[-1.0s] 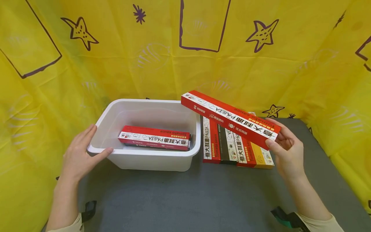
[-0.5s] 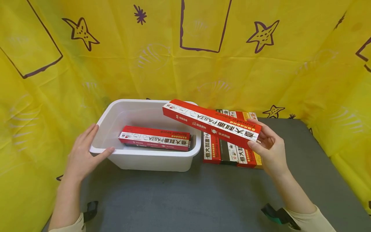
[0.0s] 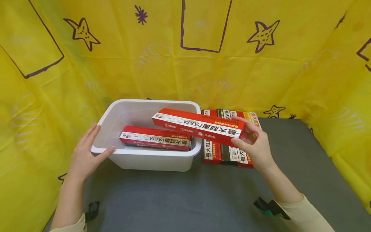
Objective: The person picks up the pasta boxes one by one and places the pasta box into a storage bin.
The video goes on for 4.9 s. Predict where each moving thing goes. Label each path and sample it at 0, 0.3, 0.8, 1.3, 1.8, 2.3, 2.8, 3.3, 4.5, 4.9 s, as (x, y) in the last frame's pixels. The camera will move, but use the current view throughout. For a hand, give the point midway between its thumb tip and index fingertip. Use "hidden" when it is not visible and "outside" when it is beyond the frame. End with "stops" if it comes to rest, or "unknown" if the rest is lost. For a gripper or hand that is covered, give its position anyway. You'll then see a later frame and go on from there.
red and white pasta box: (197, 126) (192, 127) (184, 130) (179, 129) (172, 128) (164, 128) (155, 136) stops
right hand: (231, 128) (221, 125) (206, 124) (203, 124) (198, 123) (192, 122) (192, 120) (208, 123) (243, 134) (254, 138)

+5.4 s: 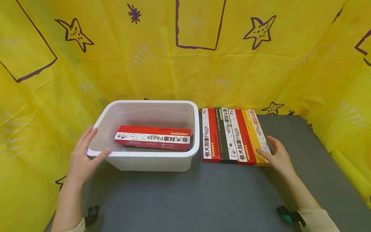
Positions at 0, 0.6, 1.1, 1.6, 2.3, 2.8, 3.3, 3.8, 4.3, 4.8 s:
yellow and white pasta box: (256, 135) (256, 135) (256, 134) (255, 134) (259, 135) (259, 135) (262, 133) (266, 130) (270, 127) (273, 124)
right hand: (263, 143) (264, 150) (263, 153) (263, 153) (270, 154) (266, 159) (274, 154) (283, 144) (289, 138) (297, 133)

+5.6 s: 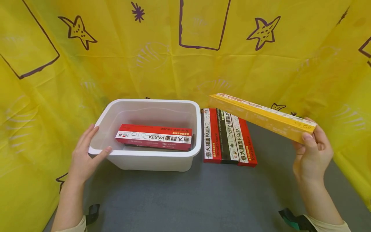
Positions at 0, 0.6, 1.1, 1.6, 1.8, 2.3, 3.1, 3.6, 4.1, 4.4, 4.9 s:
yellow and white pasta box: (261, 117) (225, 125) (204, 134) (195, 134) (191, 135) (185, 138) (178, 140) (169, 142) (155, 149) stops
right hand: (303, 126) (272, 123) (246, 123) (227, 120) (217, 122) (202, 127) (194, 132) (189, 139) (192, 140) (200, 137) (214, 136)

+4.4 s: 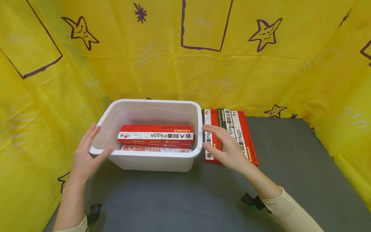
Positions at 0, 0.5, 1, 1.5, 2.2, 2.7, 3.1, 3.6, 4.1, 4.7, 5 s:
right hand: (201, 138) (215, 137) (229, 138) (240, 143) (247, 149) (245, 154) (241, 157) (243, 156) (248, 156) (248, 159) (252, 157)

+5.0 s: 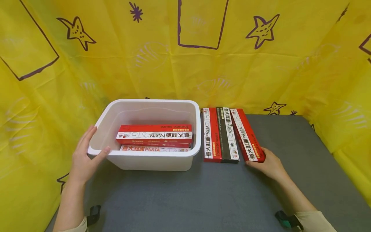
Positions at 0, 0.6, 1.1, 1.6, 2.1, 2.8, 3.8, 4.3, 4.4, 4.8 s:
red and white pasta box: (246, 134) (251, 131) (258, 130) (263, 130) (262, 127) (252, 121) (224, 126) (210, 135) (207, 136) (199, 139)
right hand: (252, 155) (262, 145) (273, 139) (282, 138) (286, 136) (288, 131) (268, 131) (253, 134) (251, 133) (243, 131)

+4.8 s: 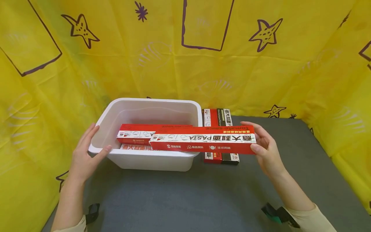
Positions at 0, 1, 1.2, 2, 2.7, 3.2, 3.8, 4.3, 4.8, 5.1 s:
red and white pasta box: (202, 139) (191, 136) (188, 137) (175, 140) (155, 147) stops
right hand: (245, 133) (224, 124) (218, 124) (200, 131) (198, 133) (210, 131) (224, 133) (231, 138) (231, 146) (230, 149)

